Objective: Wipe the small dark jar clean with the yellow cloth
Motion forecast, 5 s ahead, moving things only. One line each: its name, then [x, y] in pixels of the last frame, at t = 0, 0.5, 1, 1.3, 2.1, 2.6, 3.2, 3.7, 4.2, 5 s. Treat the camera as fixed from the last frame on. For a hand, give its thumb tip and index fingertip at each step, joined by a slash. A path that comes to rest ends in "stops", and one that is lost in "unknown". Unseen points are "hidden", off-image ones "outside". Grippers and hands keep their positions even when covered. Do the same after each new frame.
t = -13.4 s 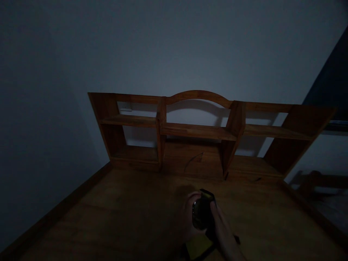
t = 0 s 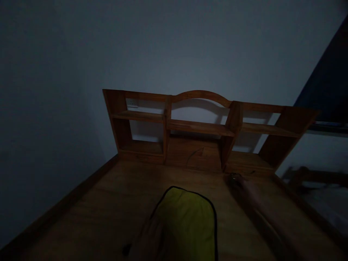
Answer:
small dark glass jar: [234, 180] [170, 172] [154, 173] [152, 174] [153, 175] [153, 175] [155, 173] [176, 177] [189, 190] [195, 199]
yellow cloth with dark trim: [185, 225] [132, 223] [135, 223] [137, 221] [132, 223] [180, 215] [205, 201] [205, 203] [201, 209] [203, 220]
left hand: [159, 238]/[162, 225] [104, 243]/[111, 227] [108, 237]/[115, 220] [109, 238]/[117, 219] [141, 239]/[141, 231] [175, 191]/[174, 184] [160, 180]/[156, 170] [180, 184]/[176, 163] [189, 197]/[188, 180] [191, 207]/[196, 187]
right hand: [235, 185]/[232, 180] [173, 180]/[170, 174] [157, 180]/[152, 174] [155, 180]/[150, 175] [180, 206]/[176, 208] [194, 191]/[192, 194] [225, 184]/[218, 184] [226, 187]/[220, 186] [212, 183]/[203, 185] [199, 200]/[196, 191]

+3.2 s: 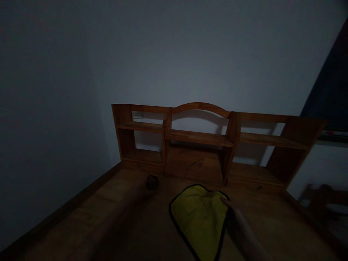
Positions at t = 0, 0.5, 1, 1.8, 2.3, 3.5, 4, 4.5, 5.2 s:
small dark glass jar: [152, 183] [170, 187] [182, 202] [188, 214] [178, 198] [183, 212] [188, 219] [186, 211] [185, 215]
yellow cloth with dark trim: [201, 217] [201, 219] [195, 226] [195, 239] [203, 227] [197, 230] [200, 239] [194, 234] [188, 239]
left hand: [156, 190]/[154, 179] [175, 195]/[172, 173] [183, 211]/[182, 191] [186, 223]/[190, 200] [184, 207]/[177, 188] [187, 222]/[186, 196] [190, 233]/[194, 206] [190, 225]/[186, 197] [190, 229]/[188, 199]
right hand: [223, 199]/[216, 199] [224, 202]/[219, 202] [207, 196]/[199, 199] [192, 215]/[191, 205] [233, 193]/[223, 197] [194, 210]/[192, 217] [195, 213]/[192, 210] [199, 203]/[193, 207] [197, 211]/[191, 208]

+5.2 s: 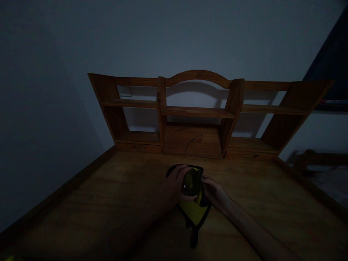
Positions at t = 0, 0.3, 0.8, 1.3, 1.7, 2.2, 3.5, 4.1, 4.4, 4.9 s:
small dark glass jar: [190, 183] [193, 189] [194, 188] [183, 173] [180, 170] [187, 176] [192, 190] [193, 189] [193, 190] [189, 183]
yellow cloth with dark trim: [195, 203] [196, 206] [200, 209] [190, 194] [190, 199] [192, 207] [189, 215] [187, 217] [191, 217] [190, 212]
left hand: [195, 195]/[192, 170] [193, 200]/[198, 175] [196, 201]/[198, 175] [192, 183]/[181, 162] [190, 180]/[178, 160] [193, 187]/[185, 164] [195, 203]/[197, 173] [197, 204]/[196, 175] [196, 203]/[196, 174] [192, 194]/[190, 169]
right hand: [201, 179]/[195, 178] [197, 185]/[194, 176] [200, 181]/[196, 182] [204, 170]/[197, 176] [205, 170]/[197, 174] [206, 174]/[199, 175] [199, 182]/[195, 181] [198, 183]/[194, 181] [200, 183]/[197, 183] [199, 180]/[196, 176]

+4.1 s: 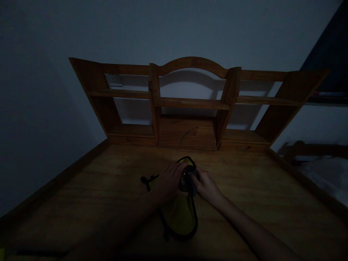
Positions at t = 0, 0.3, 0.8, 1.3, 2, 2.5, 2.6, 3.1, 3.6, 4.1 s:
small dark glass jar: [186, 180] [186, 180] [182, 174] [185, 175] [188, 178] [186, 180] [187, 182] [188, 178] stops
yellow cloth with dark trim: [180, 205] [184, 206] [183, 201] [182, 202] [183, 207] [182, 209] [182, 209] [181, 216] [182, 216] [185, 209]
left hand: [190, 193]/[189, 166] [189, 192]/[189, 165] [185, 184]/[183, 160] [187, 189]/[186, 161] [190, 189]/[189, 165] [191, 198]/[187, 168] [191, 200]/[188, 169] [187, 185]/[189, 164] [192, 194]/[190, 162] [190, 193]/[186, 165]
right hand: [191, 174]/[187, 172] [193, 174]/[190, 174] [192, 171]/[189, 167] [191, 175]/[189, 163] [192, 171]/[190, 165] [189, 175]/[188, 169] [189, 177]/[187, 168] [188, 178]/[183, 171] [191, 172]/[189, 178] [189, 174]/[187, 167]

